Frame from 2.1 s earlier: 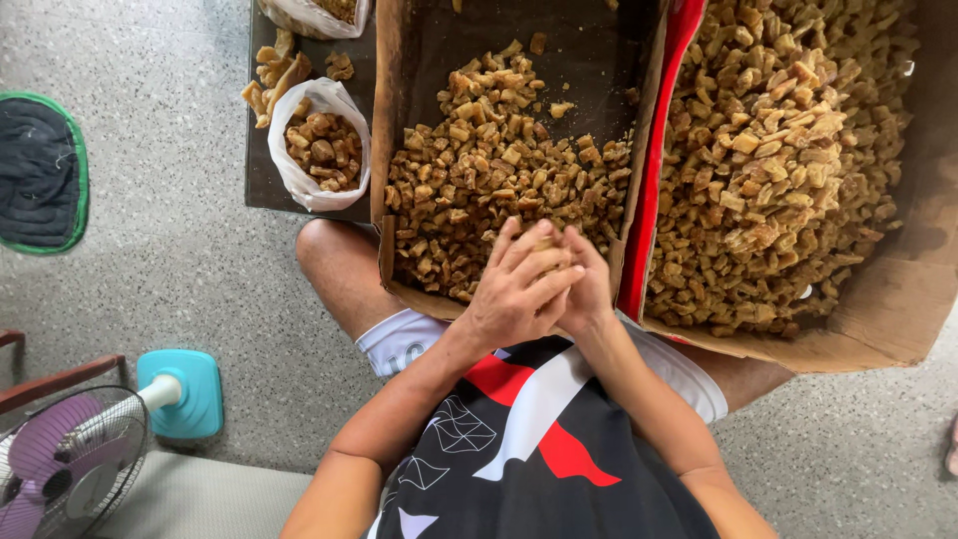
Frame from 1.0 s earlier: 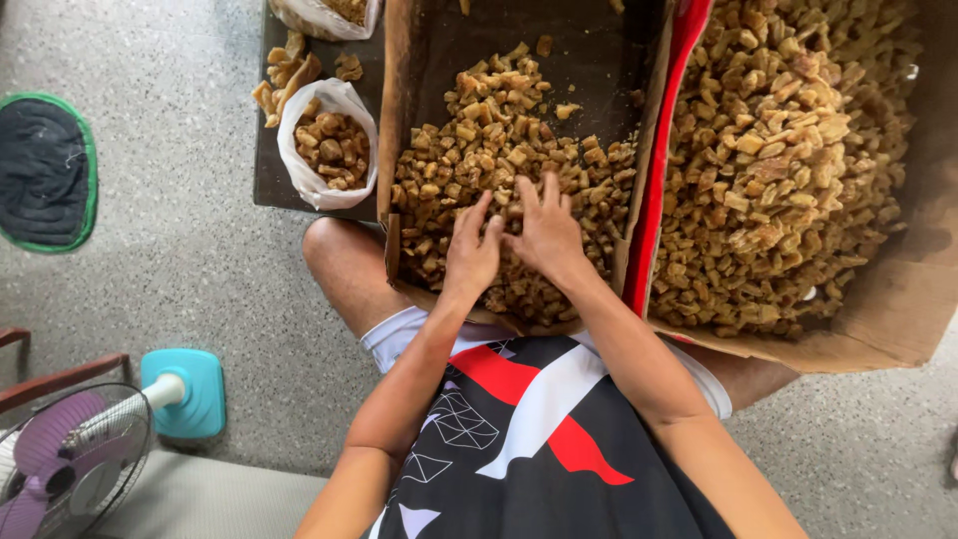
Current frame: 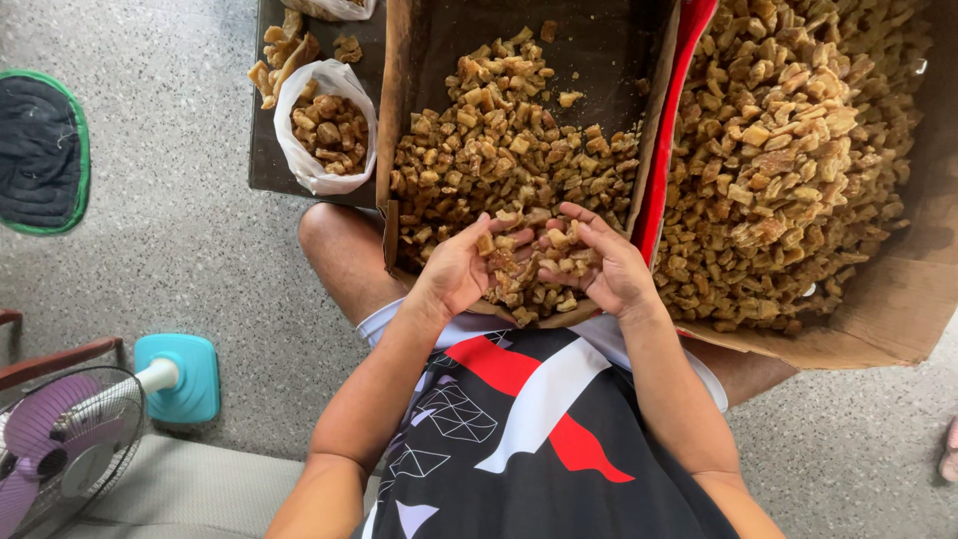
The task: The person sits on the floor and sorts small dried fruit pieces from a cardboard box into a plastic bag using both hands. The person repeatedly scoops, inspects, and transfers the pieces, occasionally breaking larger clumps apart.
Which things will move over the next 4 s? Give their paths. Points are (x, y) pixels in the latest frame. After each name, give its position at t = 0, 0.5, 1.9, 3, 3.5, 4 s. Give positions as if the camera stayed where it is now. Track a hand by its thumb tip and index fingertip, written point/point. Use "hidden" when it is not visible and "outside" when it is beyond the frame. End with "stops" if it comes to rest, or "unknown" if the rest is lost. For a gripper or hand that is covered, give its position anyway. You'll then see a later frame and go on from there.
handful of dried fruit pieces: (536, 250) (547, 252) (566, 263) hidden hidden hidden
handful of dried fruit pieces: hidden hidden hidden (520, 231) (520, 238) (543, 245)
left hand: (482, 215)/(517, 219) (493, 217)/(515, 207) (552, 255)/(576, 237) (521, 240)/(508, 218) (473, 215)/(518, 203) (492, 216)/(521, 199)
right hand: (586, 224)/(566, 206) (601, 226)/(577, 214) (576, 229)/(551, 229) (521, 289)/(543, 220) (573, 233)/(559, 224) (594, 236)/(554, 199)

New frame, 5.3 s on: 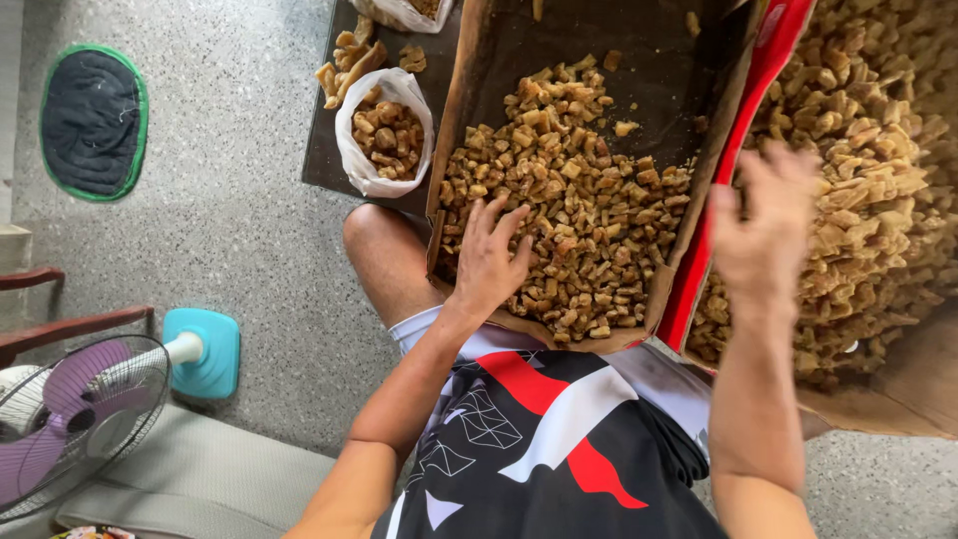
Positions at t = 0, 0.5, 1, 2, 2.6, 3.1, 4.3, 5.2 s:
handful of dried fruit pieces: hidden hidden (555, 251) (599, 263) (610, 257) (603, 269) (585, 266) (584, 261)
left hand: (527, 238)/(523, 207) (521, 244)/(498, 200) (541, 270)/(546, 215) (540, 233)/(573, 239) (596, 271)/(592, 248) (584, 281)/(587, 267) (570, 259)/(581, 250) (571, 257)/(575, 245)
right hand: (717, 188)/(741, 153) (496, 172)/(518, 134) (555, 265)/(553, 222) (661, 234)/(614, 227) (619, 251)/(603, 223) (603, 259)/(607, 247) (599, 262)/(595, 254) (588, 269)/(589, 252)

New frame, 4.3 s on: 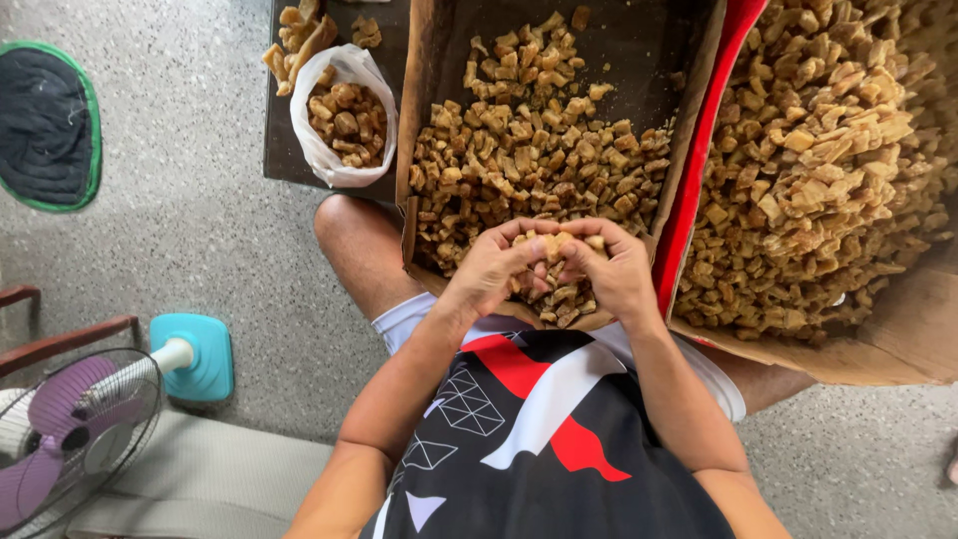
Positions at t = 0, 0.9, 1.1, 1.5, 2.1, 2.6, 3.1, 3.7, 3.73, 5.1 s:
handful of dried fruit pieces: (557, 249) (556, 244) (556, 251) (551, 252) (540, 271) (559, 248) (569, 252) (571, 256) (571, 256) (566, 263)
left hand: (540, 243)/(551, 233) (543, 240)/(546, 228) (537, 246)/(545, 242) (547, 251)/(544, 244) (539, 236)/(547, 225) (512, 242)/(556, 204) (549, 241)/(558, 229) (530, 244)/(524, 232) (532, 247)/(525, 233) (578, 269)/(583, 240)
right hand: (570, 244)/(567, 236) (560, 252)/(560, 234) (569, 255)/(567, 236) (553, 269)/(554, 232) (548, 258)/(550, 243) (611, 229)/(603, 211) (597, 235)/(574, 223) (606, 230)/(560, 219) (606, 229)/(561, 218) (587, 226)/(554, 229)

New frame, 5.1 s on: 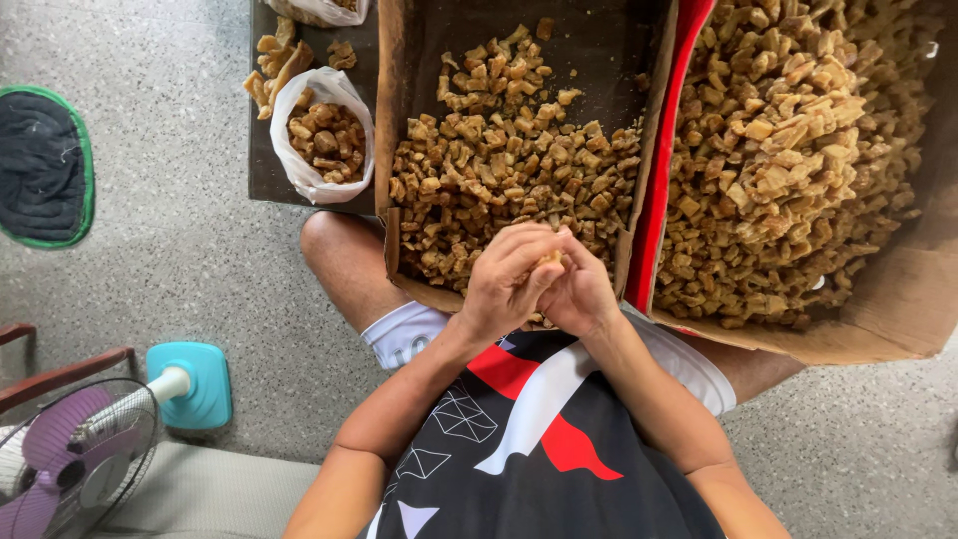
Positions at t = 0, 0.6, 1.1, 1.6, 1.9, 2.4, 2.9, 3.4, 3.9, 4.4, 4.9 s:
handful of dried fruit pieces: (549, 264) (549, 255) (543, 269) (525, 259) (543, 291) (559, 256) (820, 141) hidden hidden hidden hidden
handful of dried fruit pieces: hidden hidden hidden hidden hidden hidden hidden hidden hidden (527, 226) (548, 253)
left hand: (558, 268)/(562, 240) (492, 217)/(523, 212) (522, 239)/(546, 225) (521, 223)/(540, 234) (537, 258)/(537, 242) (582, 273)/(587, 231) (504, 237)/(492, 198) (542, 286)/(518, 215) (511, 246)/(492, 205) (504, 205)/(510, 193) (490, 228)/(517, 223)
right hand: (570, 226)/(538, 230) (566, 241)/(555, 227) (540, 257)/(529, 266) (538, 260)/(537, 258) (552, 268)/(542, 278) (577, 230)/(547, 229) (791, 148)/(808, 131) (769, 160)/(792, 141) (535, 270)/(551, 182) (526, 240)/(527, 196) (611, 213)/(564, 213)

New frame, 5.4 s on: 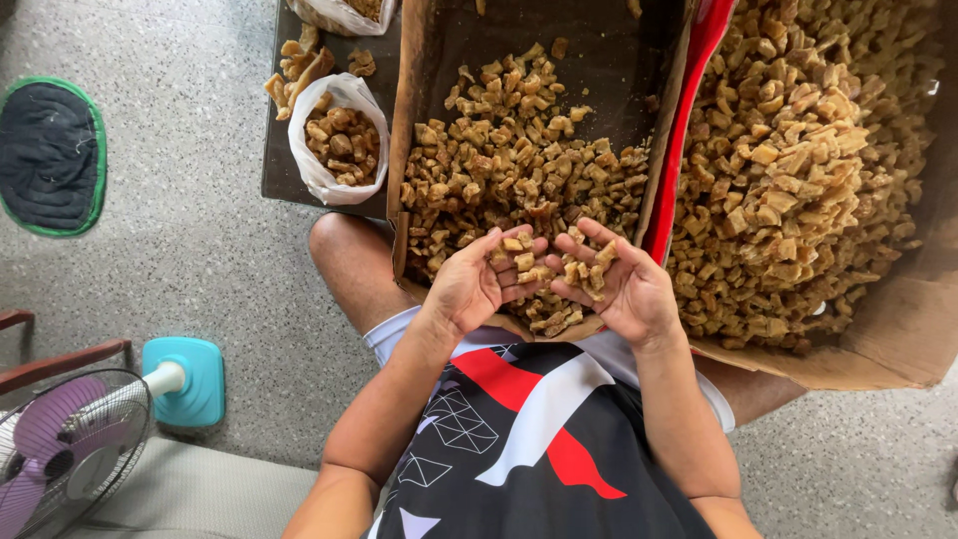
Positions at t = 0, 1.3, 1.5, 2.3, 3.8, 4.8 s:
handful of dried fruit pieces: (557, 264) (550, 268) (558, 268) (563, 267) (578, 281) hidden
left hand: (493, 228)/(530, 230) (531, 257)/(528, 246) (537, 281)/(539, 255) (541, 252)/(550, 247) (587, 302)/(604, 280) (474, 181)/(444, 135)
right hand: (623, 240)/(581, 224) (548, 278)/(551, 259) (566, 261)/(559, 267) (561, 267)/(556, 261) (597, 250)/(574, 246) (518, 204)/(550, 125)

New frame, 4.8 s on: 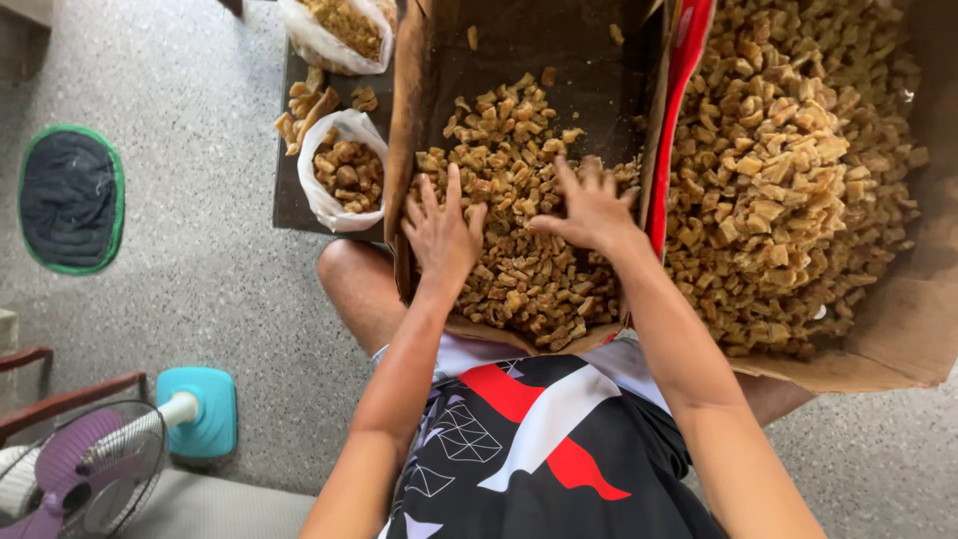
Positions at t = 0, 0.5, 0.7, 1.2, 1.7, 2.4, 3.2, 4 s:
handful of dried fruit pieces: hidden hidden hidden (534, 354) (549, 289) (541, 289) (560, 292) (541, 292)
left hand: (484, 212)/(456, 170) (492, 321)/(480, 282) (516, 365)/(497, 333) (519, 326)/(530, 335) (492, 262)/(527, 251) (473, 259)/(507, 248) (505, 290)/(532, 254) (523, 280)/(521, 254)
right hand: (528, 232)/(556, 158) (524, 375)/(535, 314) (521, 414)/(528, 361) (535, 364)/(538, 332) (611, 266)/(583, 244) (607, 268)/(578, 242) (618, 259)/(570, 240) (543, 301)/(545, 276)

